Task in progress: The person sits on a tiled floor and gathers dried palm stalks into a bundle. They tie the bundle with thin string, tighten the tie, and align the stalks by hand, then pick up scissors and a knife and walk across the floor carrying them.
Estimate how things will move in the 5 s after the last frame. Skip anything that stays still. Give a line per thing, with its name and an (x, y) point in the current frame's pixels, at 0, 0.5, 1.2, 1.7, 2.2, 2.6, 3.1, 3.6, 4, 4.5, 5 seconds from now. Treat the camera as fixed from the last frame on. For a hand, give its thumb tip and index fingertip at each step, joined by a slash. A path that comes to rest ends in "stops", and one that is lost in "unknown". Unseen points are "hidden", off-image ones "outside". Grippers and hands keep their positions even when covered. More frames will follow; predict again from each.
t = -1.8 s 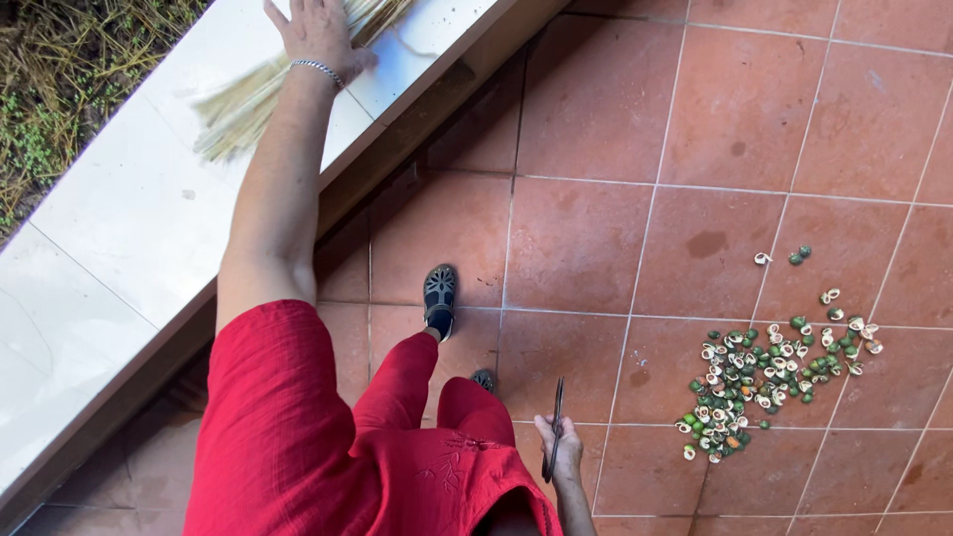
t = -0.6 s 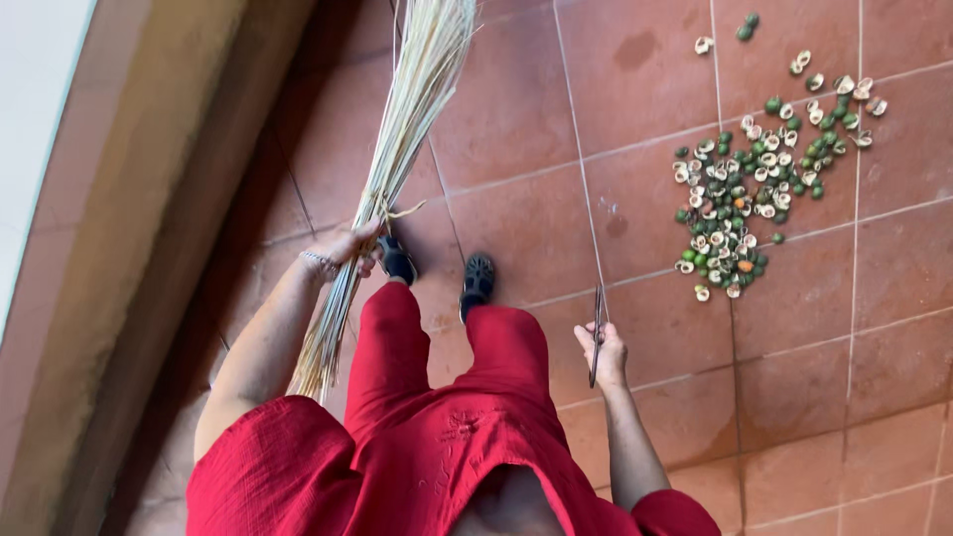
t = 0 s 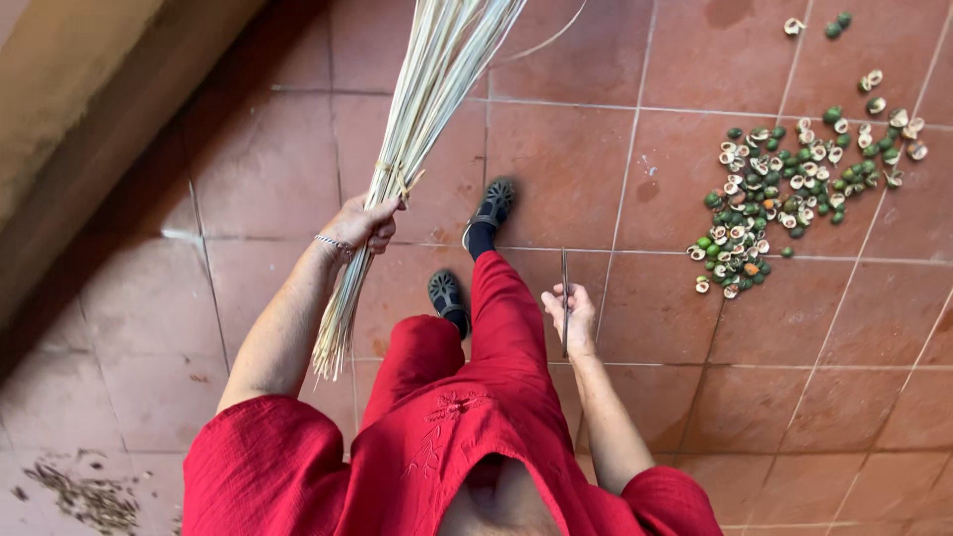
bundle of pale palm stalks: (396, 167) (350, 303) (382, 462) (430, 519) (468, 514) (478, 499) (470, 468) (451, 472) (448, 486) outside (461, 499)
black scissors: (564, 302) (543, 373) (619, 460) outside outside (583, 517) (530, 486) (528, 476) (541, 526) stops
tan palm-strip tie: hidden hidden hidden hidden hidden hidden hidden hidden hidden (438, 513) (462, 498)
left hand: (395, 196)/(399, 209) (351, 326)/(373, 332) (403, 492)/(413, 486) outside (484, 534)/(471, 533) (491, 511)/(478, 515) (475, 472)/(468, 469) (458, 481)/(454, 477) (450, 485)/(442, 489) (439, 523)/(437, 527) (458, 509)/(466, 501)
right hand: (542, 289)/(554, 281) (534, 353)/(539, 339) (601, 417)/(607, 404) (593, 492)/(595, 476) (610, 502)/(607, 477) (587, 467)/(580, 447) (542, 426)/(524, 418) (533, 407)/(519, 402) (504, 437)/(498, 423) (486, 476)/(475, 460) (482, 474)/(466, 453)

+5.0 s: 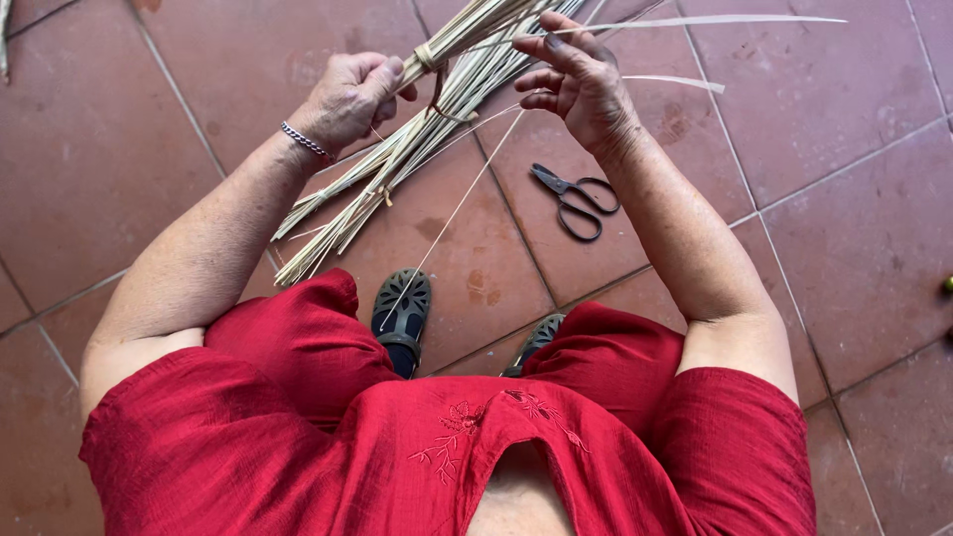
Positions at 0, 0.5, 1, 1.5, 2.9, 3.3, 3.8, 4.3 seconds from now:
bundle of pale palm stalks: (423, 63) (491, 89) (480, 73) (467, 68) (472, 79) (476, 88) (483, 101) (482, 88)
tan palm-strip tie: (427, 63) (501, 93) (493, 65) (479, 72) (499, 56) (497, 78) (500, 102) (496, 79)
left hand: (398, 61)/(406, 94) (468, 82)/(475, 105) (474, 93)/(464, 81) (463, 73)/(468, 82) (477, 94)/(473, 78) (483, 108)/(478, 93) (488, 118)/(483, 108) (486, 105)/(484, 104)
right hand: (559, 33)/(547, 13) (564, 36)/(553, 30) (502, 75)/(506, 68) (485, 112)/(501, 108) (538, 70)/(549, 79) (506, 99)/(538, 89) (502, 94)/(509, 98) (517, 128)/(522, 120)

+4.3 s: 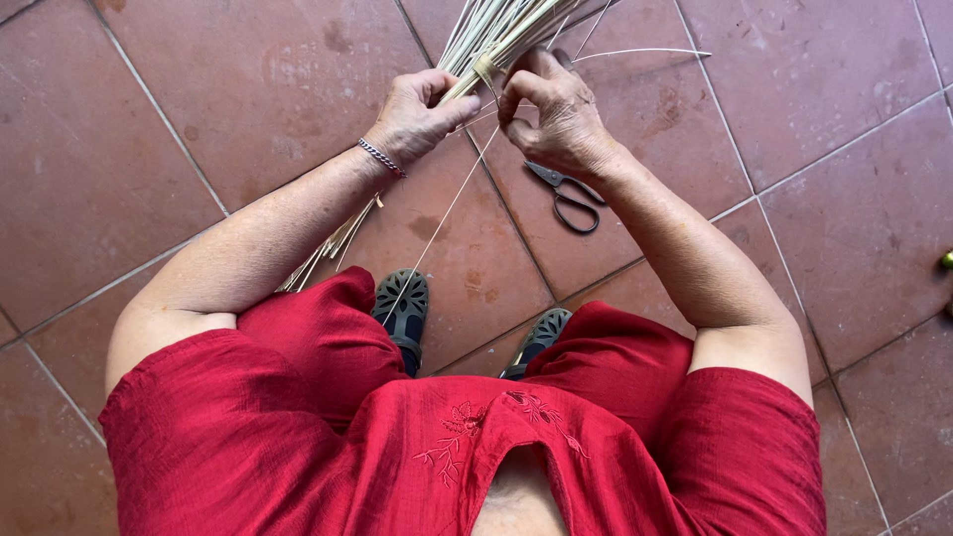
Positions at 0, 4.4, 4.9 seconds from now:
tan palm-strip tie: (485, 71) (517, 226) (517, 226)
left hand: (475, 98)/(474, 98) (458, 75)/(458, 81) (443, 85)/(445, 92)

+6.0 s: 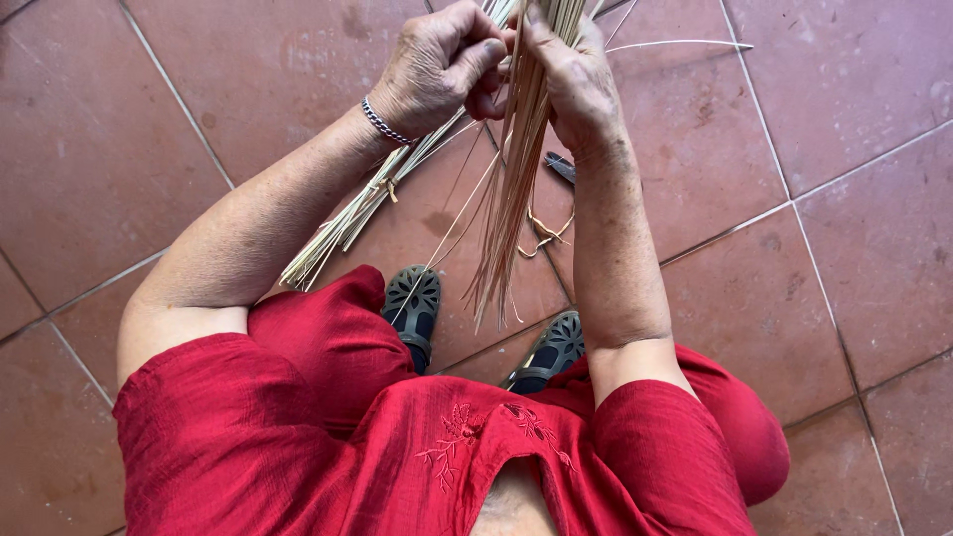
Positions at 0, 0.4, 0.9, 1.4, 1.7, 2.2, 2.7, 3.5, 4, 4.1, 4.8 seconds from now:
bundle of pale palm stalks: (530, 97) (527, 109) (482, 101) (483, 94) (479, 104) (444, 104) (352, 82) (431, 103) (417, 102) (417, 97) (429, 109)
left hand: (500, 40)/(502, 42) (486, 118)/(491, 79) (497, 138)/(491, 158) (498, 126)/(493, 148) (490, 133)/(480, 162) (449, 139)/(443, 159) (360, 85)/(364, 124) (407, 119)/(414, 168) (395, 115)/(403, 166) (392, 107)/(404, 165) (422, 101)/(433, 161)
right hand: (542, 5)/(524, 11) outside outside (529, 19)/outside outside outside/(952, 107) outside outside/(739, 32) (902, 11)/(894, 12) outside/(948, 59) (694, 66)/(686, 66)

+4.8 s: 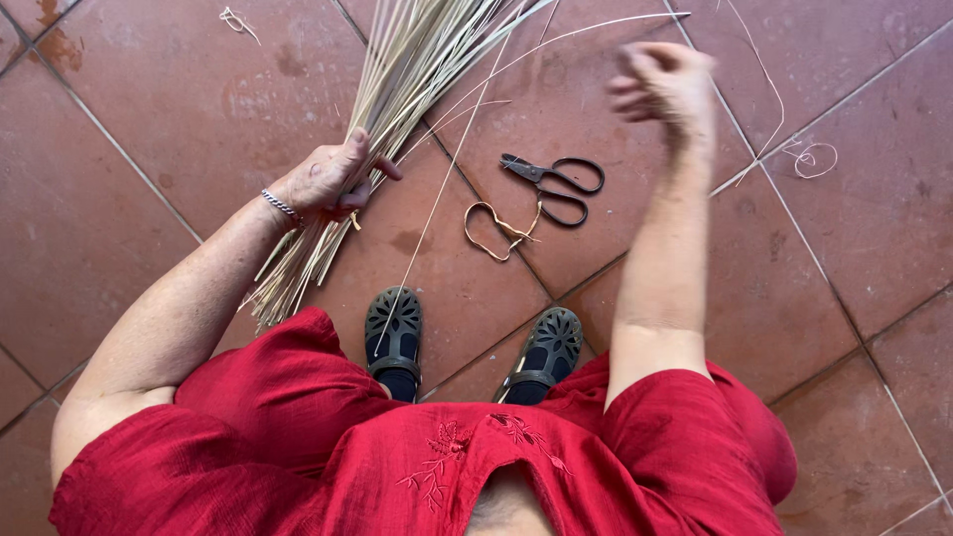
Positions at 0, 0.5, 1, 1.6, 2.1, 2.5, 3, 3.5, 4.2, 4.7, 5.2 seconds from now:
bundle of pale palm stalks: (372, 134) (401, 135) (391, 136) (391, 128) (403, 127) (388, 126) (364, 127) (413, 140) (413, 151) (419, 136) (418, 124)
left hand: (360, 129)/(389, 183) (386, 141)/(404, 145) (384, 148)/(395, 141) (395, 141)/(399, 138) (404, 150)/(410, 148) (383, 138)/(387, 144) (364, 127)/(365, 146) (386, 138)/(412, 167) (388, 122)/(419, 137) (408, 145)/(430, 174) (421, 142)/(430, 163)
right hand: (630, 45)/(625, 45) (467, 66)/(463, 51) (475, 65)/(471, 51) (431, 83)/(439, 72) (464, 68)/(461, 81) (796, 21)/(782, 29) (783, 39)/(710, 33) (443, 84)/(432, 57) (492, 66)/(451, 61) (496, 63)/(463, 47) (456, 84)/(460, 62)

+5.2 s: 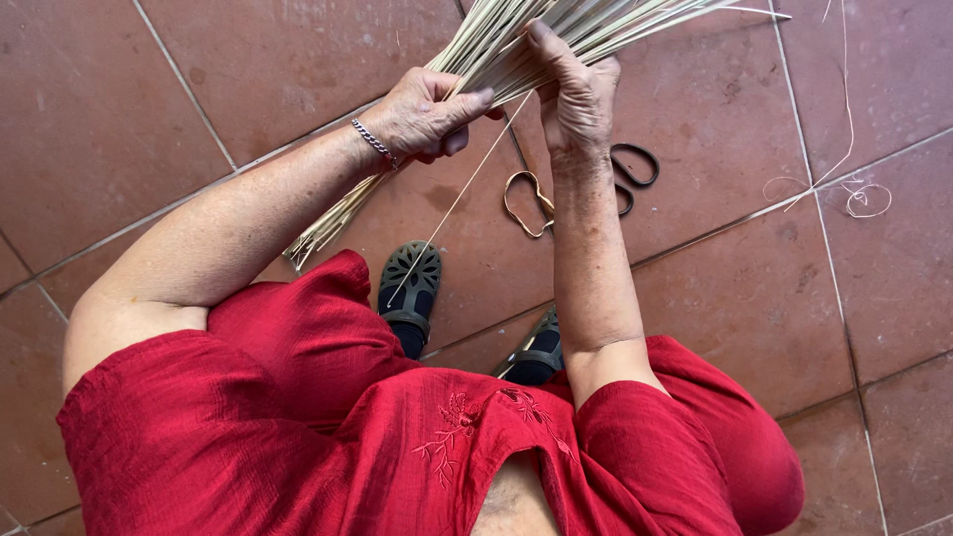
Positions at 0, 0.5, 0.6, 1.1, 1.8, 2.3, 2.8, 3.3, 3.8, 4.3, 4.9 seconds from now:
bundle of pale palm stalks: (488, 71) (499, 69) (498, 66) (490, 57) (488, 61) (483, 47) (452, 44) (387, 89) (351, 85) (316, 81) (434, 44)
left hand: (488, 92)/(489, 117) (478, 69)/(497, 60) (475, 67)/(493, 58) (475, 64)/(483, 56) (475, 78)/(485, 66) (473, 59)/(481, 65) (443, 20)/(456, 56) outside unknown
right hand: (543, 35)/(551, 12) (551, 30)/(550, 13) (551, 25)/(553, 9) (551, 35)/(557, 15) (509, 35)/(513, 35) (490, 75)/(487, 77) (458, 88)/(455, 93) (486, 220)/(491, 217) (745, 187)/(741, 195) (861, 74)/(850, 92) (513, 66)/(505, 42)

